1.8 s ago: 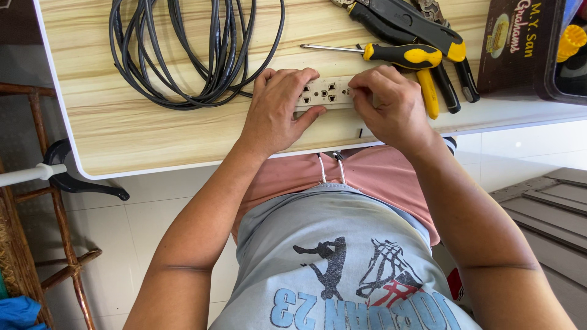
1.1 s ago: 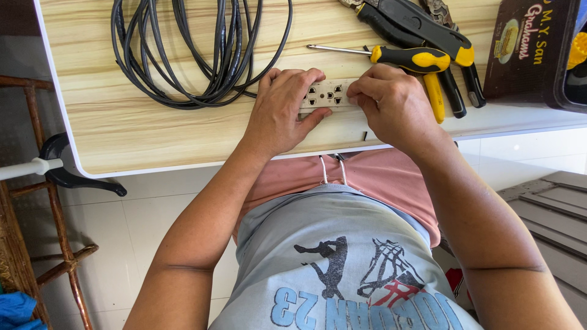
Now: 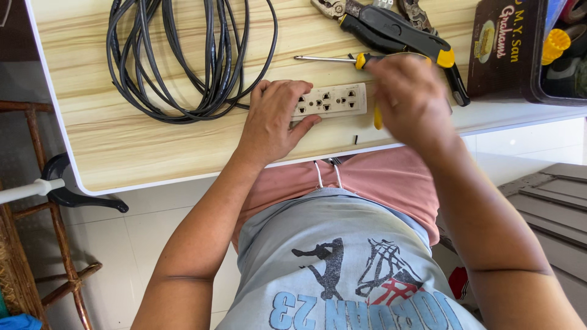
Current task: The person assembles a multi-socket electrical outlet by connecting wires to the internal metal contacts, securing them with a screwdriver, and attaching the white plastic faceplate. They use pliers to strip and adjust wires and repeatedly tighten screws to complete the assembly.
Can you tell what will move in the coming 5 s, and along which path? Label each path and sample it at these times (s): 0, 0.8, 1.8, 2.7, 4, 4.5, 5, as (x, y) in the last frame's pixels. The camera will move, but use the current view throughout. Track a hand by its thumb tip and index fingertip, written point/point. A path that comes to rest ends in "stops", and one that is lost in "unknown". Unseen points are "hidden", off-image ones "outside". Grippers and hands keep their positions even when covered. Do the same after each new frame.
yellow and black screwdriver: (367, 60) (364, 62) (349, 52) (331, 82) (324, 68) (329, 87) (325, 89)
left hand: (321, 119)/(311, 87) (318, 124)/(297, 90) (318, 124)/(298, 90) stops
right hand: (379, 88)/(372, 69) (407, 70)/(417, 31) (385, 51)/(392, 26) (359, 87)/(343, 56) (313, 88)/(326, 26) (313, 98)/(312, 30) (319, 94)/(318, 42)

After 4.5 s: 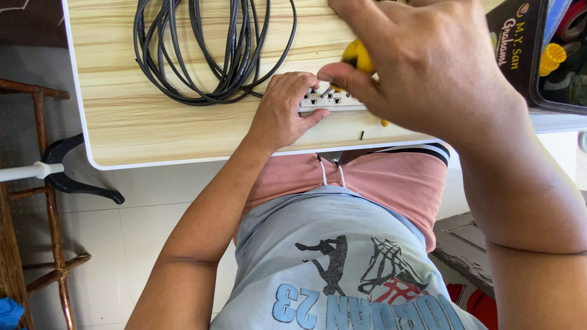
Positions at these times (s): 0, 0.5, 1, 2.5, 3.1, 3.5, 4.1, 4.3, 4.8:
yellow and black screwdriver: (354, 62) (351, 63) (354, 51) (365, 61) (349, 70) (345, 65) (360, 71) (356, 75) (359, 70)
right hand: (337, 73)/(345, 4) (344, 69)/(350, 17) (340, 79)/(347, 10) (359, 64)/(381, 25) (323, 87)/(351, 46) (318, 85)/(338, 31) (340, 77)/(358, 30) (341, 81)/(357, 31) (339, 98)/(368, 48)

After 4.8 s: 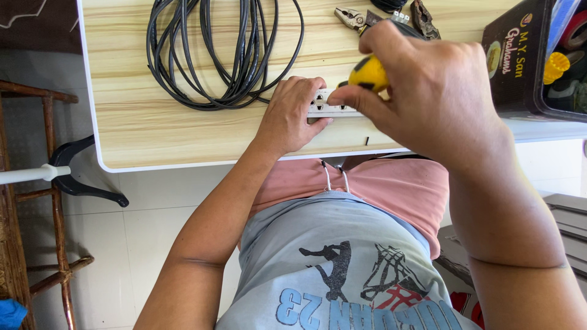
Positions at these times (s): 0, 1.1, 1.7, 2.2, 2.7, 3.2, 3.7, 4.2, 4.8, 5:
yellow and black screwdriver: (363, 76) (358, 71) (356, 72) (362, 59) (361, 65) (352, 71) (364, 61) (409, 45) (425, 60) (426, 60)
left hand: (329, 124)/(323, 85) (332, 125)/(323, 86) (330, 126)/(324, 86) (332, 125)/(326, 83) (330, 125)/(325, 81) (331, 125)/(326, 82) (330, 125)/(325, 83) (330, 125)/(326, 88) (332, 125)/(330, 104) (332, 125)/(330, 105)
right hand: (343, 103)/(371, 55) (348, 86)/(371, 25) (353, 89)/(356, 29) (358, 80)/(357, 14) (342, 82)/(354, 17) (349, 81)/(349, 24) (350, 80)/(379, 35) (425, 40)/(421, 11) (444, 55)/(445, 27) (440, 55)/(443, 29)

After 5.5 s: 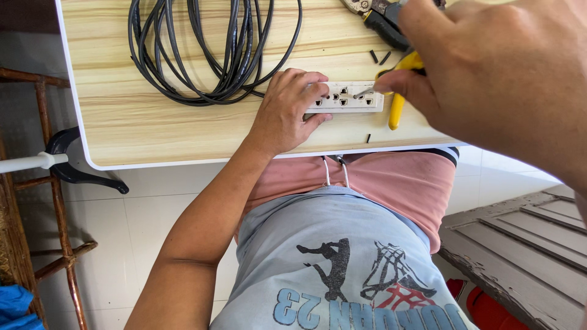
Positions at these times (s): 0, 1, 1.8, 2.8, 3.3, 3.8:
yellow and black screwdriver: (404, 66) (396, 67) (392, 70) (397, 68) (389, 68) (400, 64)
left hand: (332, 120)/(324, 95) (347, 119)/(359, 73) (346, 122)/(354, 69) (350, 123)/(347, 81) (348, 119)/(349, 80) (347, 119)/(346, 83)
right hand: (405, 88)/(426, 42) (408, 86)/(435, 40) (419, 79)/(425, 35) (397, 84)/(426, 30) (398, 76)/(418, 25) (401, 74)/(450, 37)

